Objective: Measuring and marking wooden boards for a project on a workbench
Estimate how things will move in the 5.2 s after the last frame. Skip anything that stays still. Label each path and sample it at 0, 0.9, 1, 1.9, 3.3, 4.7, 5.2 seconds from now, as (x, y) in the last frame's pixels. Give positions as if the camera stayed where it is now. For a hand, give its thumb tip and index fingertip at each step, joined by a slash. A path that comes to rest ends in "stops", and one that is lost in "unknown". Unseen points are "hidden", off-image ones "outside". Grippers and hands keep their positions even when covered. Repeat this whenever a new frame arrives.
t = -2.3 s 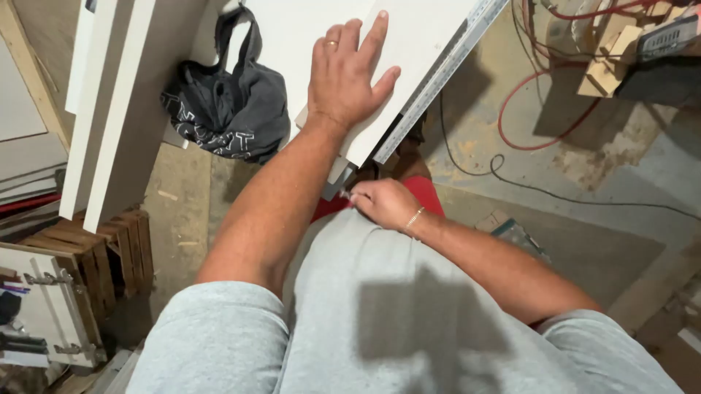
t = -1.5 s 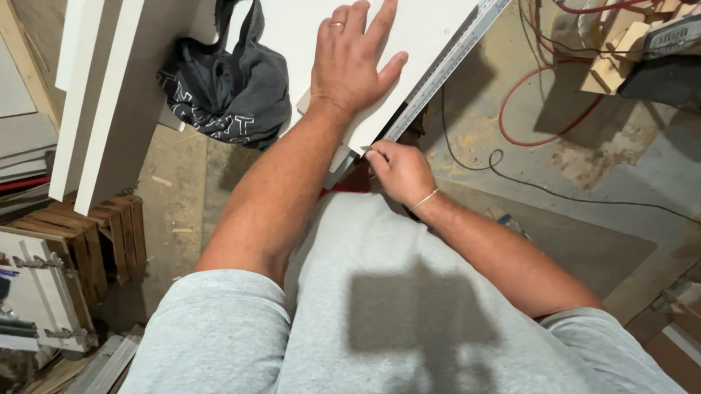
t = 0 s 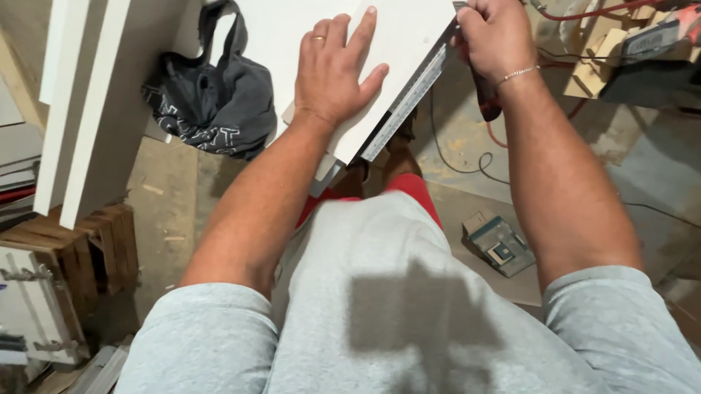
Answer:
long pale wood-grain board: (381, 55) (383, 55) (382, 56) (390, 54) outside (374, 82) (358, 76)
black and orange utility knife: (478, 63) (417, 139) (408, 148) (433, 195) (512, 74) (491, 9) outside
left hand: (385, 66)/(370, 8) (385, 63)/(370, 8) (385, 63)/(370, 8) (391, 63)/(378, 14) outside (298, 143)/(301, 141) (311, 134)/(309, 131)
right hand: (464, 16)/(465, 37) (397, 101)/(395, 115) (389, 111)/(391, 124) (420, 153)/(420, 159) (483, 80)/(476, 72) (458, 33)/(465, 21) outside

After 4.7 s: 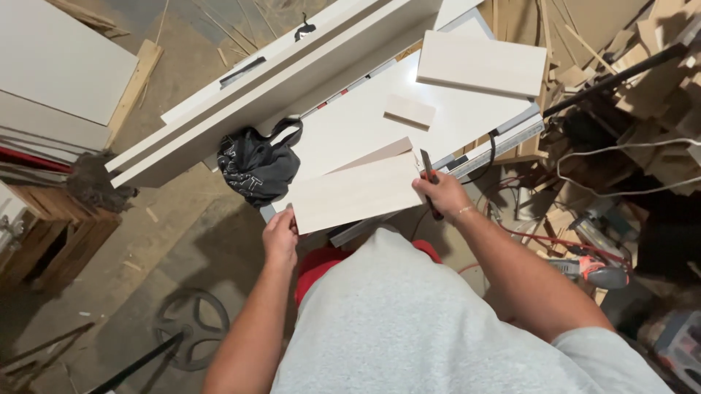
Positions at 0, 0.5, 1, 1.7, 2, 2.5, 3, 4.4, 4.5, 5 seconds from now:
long pale wood-grain board: (355, 194) (349, 189) (366, 181) (380, 172) stops
black and orange utility knife: (430, 184) (419, 160) (453, 167) (447, 216) (445, 203) (441, 199) (443, 194) (431, 195) (430, 192) (430, 199)
left hand: (291, 209)/(294, 210) (303, 212)/(303, 210) (337, 194)/(323, 174) (399, 170)/(385, 140) stops
right hand: (409, 187)/(417, 185) (403, 164)/(410, 163) (437, 161)/(440, 159) (443, 199)/(435, 193) (440, 196)/(433, 187) (438, 195)/(432, 187) (433, 188)/(428, 179) (419, 186)/(415, 182) (421, 184)/(417, 181) (425, 180)/(420, 182)

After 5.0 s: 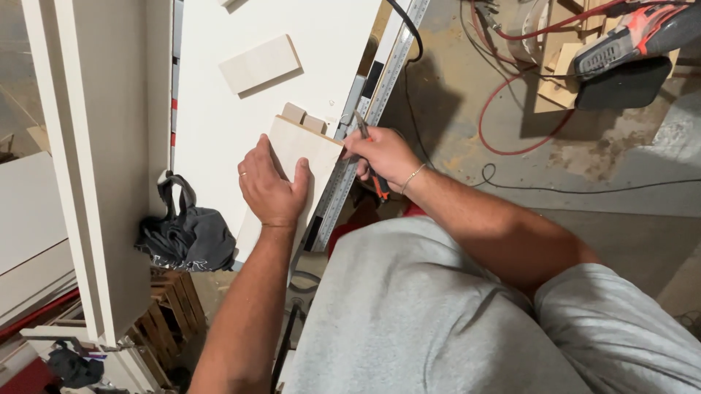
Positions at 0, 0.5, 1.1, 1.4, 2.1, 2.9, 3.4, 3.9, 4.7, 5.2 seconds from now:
long pale wood-grain board: (289, 184) (290, 183) (292, 183) (295, 183) (306, 189) (306, 190) (305, 191) (305, 190) (305, 192) (303, 196)
black and orange utility knife: (371, 159) (381, 136) (390, 170) (406, 180) (381, 181) (380, 180) (380, 181) (381, 185) (384, 195) (384, 195)
left hand: (306, 159)/(265, 135) (306, 159)/(264, 136) (306, 159)/(267, 135) (314, 163)/(270, 135) (325, 180)/(286, 146) stops
right hand: (348, 143)/(347, 144) (358, 132)/(365, 139) (364, 142)/(364, 156) (384, 162)/(380, 161) (367, 168)/(365, 178) (365, 167)/(361, 176) (366, 168)/(362, 177) (368, 172)/(364, 181) (362, 167)/(354, 174) (362, 167)/(359, 169)

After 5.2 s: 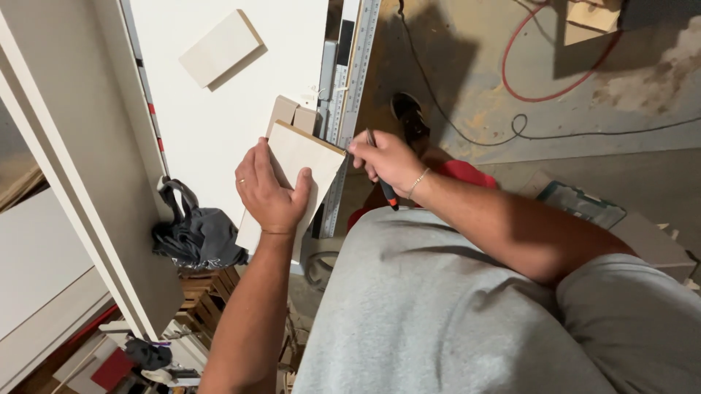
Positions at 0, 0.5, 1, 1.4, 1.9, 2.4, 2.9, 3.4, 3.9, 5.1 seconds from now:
long pale wood-grain board: (289, 188) (288, 187) (289, 188) (288, 184) (291, 180) (285, 184) (282, 184) (285, 179) (286, 175) (291, 174)
black and orange utility knife: (381, 173) (380, 161) (377, 175) (373, 157) (407, 193) (361, 91) (361, 101) (366, 110) (363, 123) (368, 132)
left hand: (310, 168)/(263, 140) (310, 167)/(263, 139) (310, 168)/(263, 140) (297, 152)/(249, 140) (291, 169)/(253, 152) (288, 170)/(253, 154) (287, 172)/(252, 155) (289, 169)/(254, 154) (283, 170)/(251, 154) (290, 168)/(255, 153)
right hand: (352, 146)/(350, 149) (350, 154)/(350, 153) (347, 148)/(349, 157) (340, 118)/(338, 126) (401, 176)/(393, 189) (343, 106)/(340, 100) (346, 114)/(351, 106) (345, 118)/(349, 116) (343, 124)/(357, 129) (343, 132)/(343, 130)

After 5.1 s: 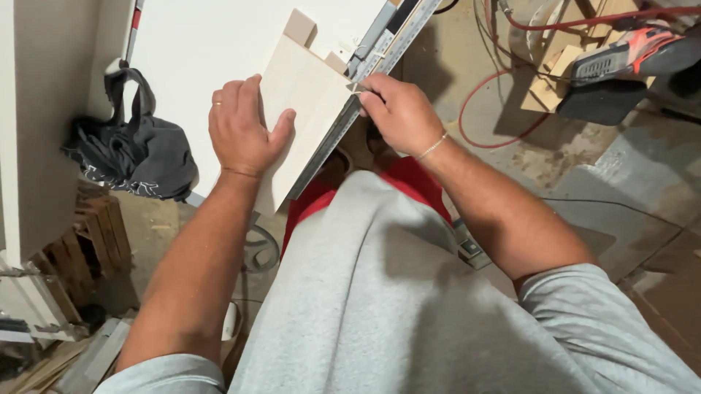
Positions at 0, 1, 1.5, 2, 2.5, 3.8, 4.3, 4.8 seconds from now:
long pale wood-grain board: (289, 118) (285, 130) (286, 132) (287, 130) (287, 129) (285, 132) (284, 133) (281, 142)
black and orange utility knife: (386, 107) (375, 123) (374, 100) (371, 108) (369, 114) (360, 147) (347, 166) (330, 186)
left hand: (292, 112)/(258, 81) (282, 115)/(254, 87) (287, 114)/(258, 87) (288, 115)/(260, 89) (290, 116)/(260, 88) (287, 116)/(257, 87) (286, 114)/(255, 86) (284, 115)/(254, 103)
right hand: (363, 97)/(360, 96) (365, 87)/(361, 106) (357, 80)/(368, 107) unknown

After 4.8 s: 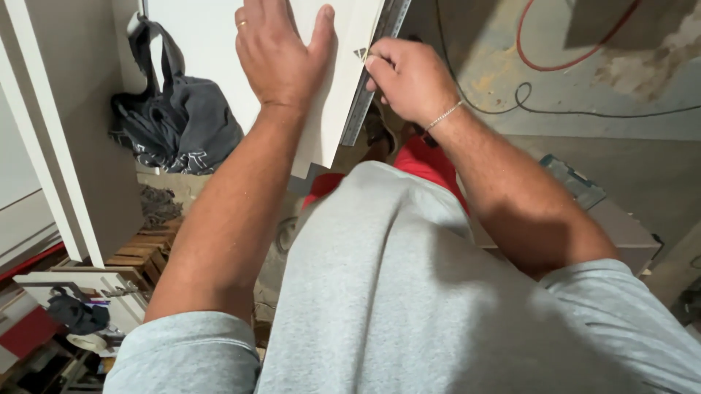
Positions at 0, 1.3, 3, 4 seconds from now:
long pale wood-grain board: (326, 53) (334, 39) (328, 31) (330, 34)
black and orange utility knife: (396, 93) (462, 99) outside (405, 59)
left hand: (323, 8)/(285, 6) (329, 5)/outside stops
right hand: (373, 61)/(373, 81) (485, 51)/(480, 53) outside (380, 39)/(396, 55)

